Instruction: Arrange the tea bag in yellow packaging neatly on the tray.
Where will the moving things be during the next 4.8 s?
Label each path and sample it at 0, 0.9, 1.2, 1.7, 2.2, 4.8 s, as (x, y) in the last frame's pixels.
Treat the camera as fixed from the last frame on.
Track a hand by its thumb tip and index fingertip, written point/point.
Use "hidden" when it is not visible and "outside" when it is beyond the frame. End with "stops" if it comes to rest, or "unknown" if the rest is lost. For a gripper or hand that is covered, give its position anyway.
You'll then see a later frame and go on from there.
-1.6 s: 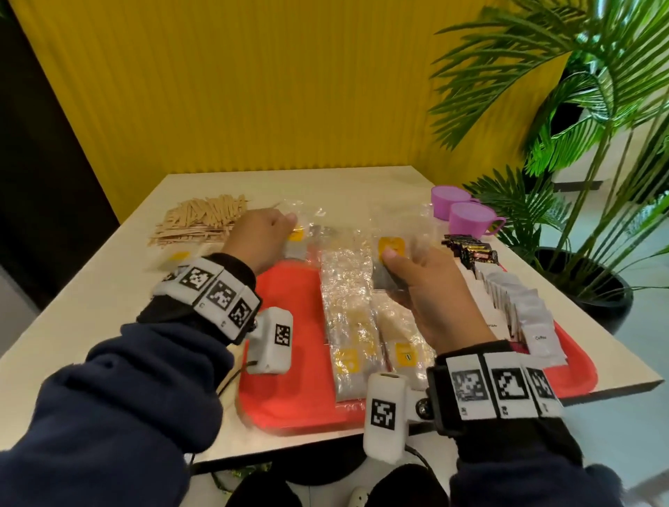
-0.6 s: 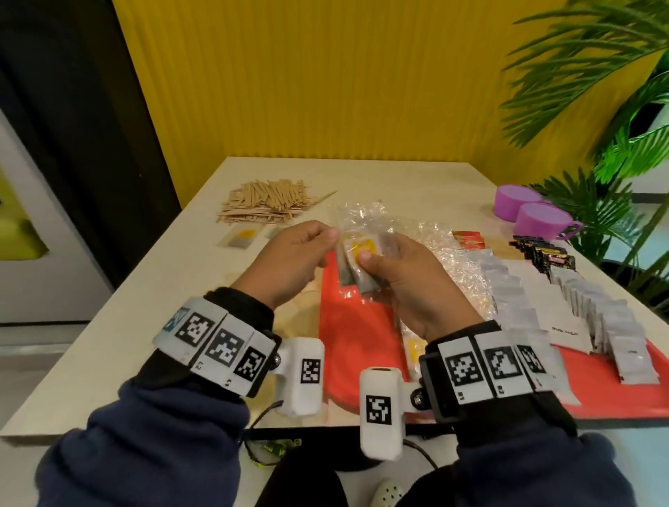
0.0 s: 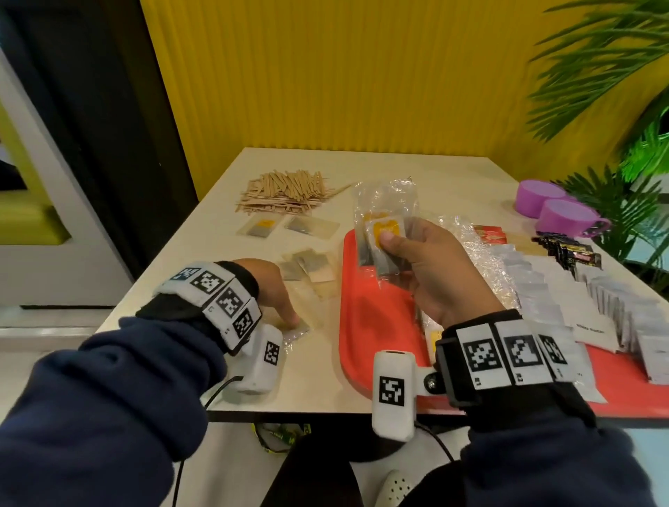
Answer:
stack of yellow-tag tea bags in clear wrappers: (384, 228) (394, 240) (382, 227) (307, 190) (214, 180) (219, 201)
yellow-tag tea bag in clear wrapper: (293, 332) (369, 252) hidden hidden hidden hidden
yellow-tag tea bag in clear wrapper: (260, 226) (260, 226) (260, 226) (260, 226) (260, 226) (263, 243)
left hand: (299, 319)/(277, 297) (340, 253)/(343, 255) (369, 197)/(370, 192) (335, 227)/(332, 199) (233, 196)/(228, 181) (230, 215)/(227, 208)
right hand: (377, 234)/(371, 224) (391, 244)/(378, 241) (376, 231)/(367, 222) (311, 204)/(297, 202) (257, 266)/(270, 276) (266, 254)/(272, 232)

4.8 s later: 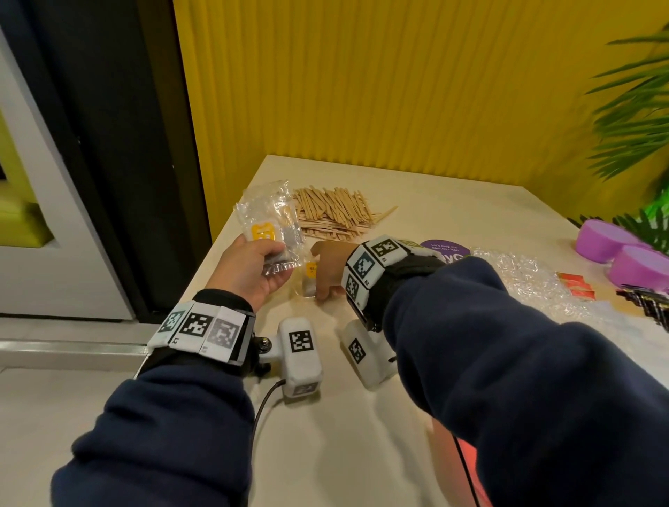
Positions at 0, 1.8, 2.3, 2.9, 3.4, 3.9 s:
stack of yellow-tag tea bags in clear wrappers: (270, 227) (279, 224) (281, 221) (280, 227) (288, 235) (292, 236)
yellow-tag tea bag in clear wrapper: hidden hidden hidden (334, 233) (300, 228) hidden
left hand: (284, 245)/(278, 235) (294, 243)/(290, 226) (294, 241)/(291, 232) (288, 248)/(288, 247) (291, 217)/(305, 230) (310, 270)/(304, 245)

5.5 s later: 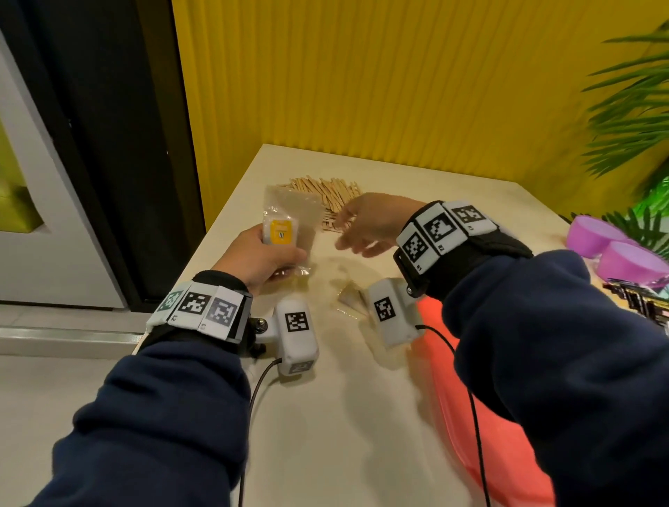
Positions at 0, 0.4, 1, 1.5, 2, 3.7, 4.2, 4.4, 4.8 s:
stack of yellow-tag tea bags in clear wrappers: (290, 228) (287, 228) (283, 227) (268, 222) (267, 222) (258, 219) (276, 222) (280, 236) (283, 232)
small bunch of wrapped tea bags: (351, 300) (351, 300) (335, 275) (314, 265) (309, 257) (309, 257) (308, 228) hidden hidden
left hand: (308, 255)/(300, 237) (307, 251)/(298, 236) (303, 249)/(293, 235) (291, 240)/(278, 227) (290, 240)/(280, 227) (279, 231)/(272, 227) (296, 237)/(293, 233) (298, 252)/(294, 236) (302, 250)/(287, 234)
right hand: (335, 244)/(335, 232) (388, 303)/(397, 286) (346, 275)/(351, 258) (321, 310)/(320, 279) (327, 250)/(326, 237) (330, 250)/(332, 247) (317, 227)/(315, 232) (304, 217)/(304, 244) (298, 248)/(294, 232)

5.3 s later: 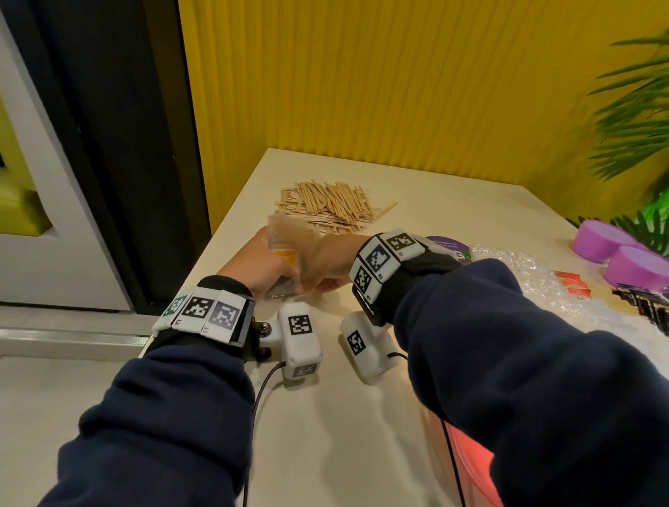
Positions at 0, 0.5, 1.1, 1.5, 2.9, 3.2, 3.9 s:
stack of yellow-tag tea bags in clear wrappers: (292, 251) (295, 255) (295, 253) (298, 251) (294, 248) (318, 266) (317, 274)
left hand: (298, 273)/(293, 234) (283, 276)/(294, 219) (297, 270)/(292, 224) (294, 262)/(302, 227) (285, 239)/(289, 222) (297, 257)/(297, 233) (292, 258)/(305, 250)
right hand: (296, 291)/(294, 276) (307, 283)/(308, 270) (297, 275)/(299, 264) (315, 268)/(311, 259) (300, 272)/(297, 248) (330, 265)/(326, 248) (337, 293)/(329, 272)

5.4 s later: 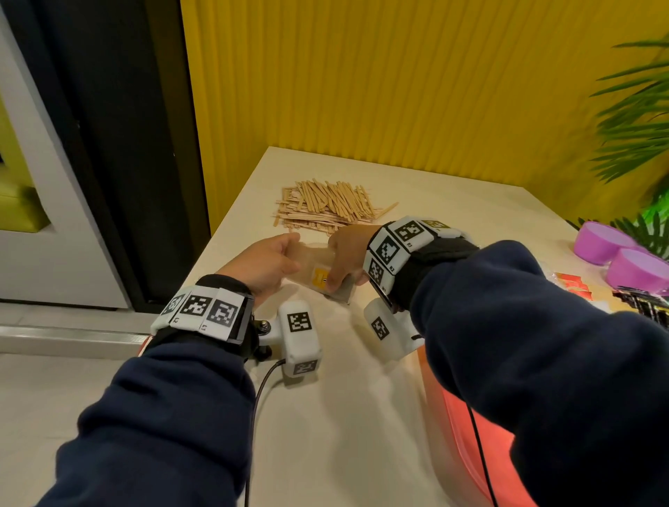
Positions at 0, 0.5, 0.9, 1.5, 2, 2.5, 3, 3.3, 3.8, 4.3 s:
stack of yellow-tag tea bags in clear wrappers: (319, 271) (326, 270) (391, 246) (648, 302) outside (663, 384) (647, 389) (629, 414) (605, 433) (593, 434)
left hand: (296, 270)/(306, 240) (302, 247)/(314, 237) (354, 232)/(351, 213) outside/(644, 295) outside outside (650, 404)/(660, 412) (613, 408)/(597, 386) (627, 447)/(548, 401) (590, 436)/(530, 388)
right hand: (324, 286)/(330, 264) (306, 258)/(316, 253) (380, 228)/(380, 223) (631, 272)/(625, 248) outside (668, 349)/(658, 337) outside outside outside/(664, 378) (651, 474)/(648, 489)

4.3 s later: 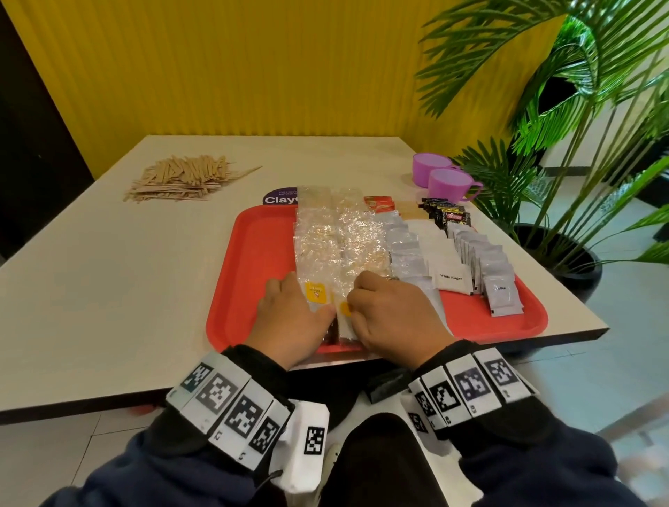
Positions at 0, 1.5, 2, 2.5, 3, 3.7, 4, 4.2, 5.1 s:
stack of yellow-tag tea bags in clear wrappers: (331, 299) (347, 300) (325, 286) (309, 280) (304, 263) (298, 249) (288, 254) (285, 251) (277, 245)
red plastic tray with sachets: (372, 272) (371, 271) (351, 260) (342, 254) (334, 239) (327, 225) stops
left hand: (332, 301)/(308, 281) (364, 347)/(292, 252) (341, 331)/(277, 246) (319, 326)/(262, 242) (303, 298)/(253, 224) (282, 253)/(246, 201) (277, 243)/(249, 208) (277, 238)/(245, 203) (272, 231)/(240, 198)
right hand: (348, 311)/(361, 325) (363, 350)/(360, 265) (346, 341)/(337, 259) (345, 331)/(320, 252) (338, 308)/(317, 234) (302, 266)/(304, 207) (290, 271)/(288, 212) (290, 266)/(284, 207) (288, 255)/(282, 191)

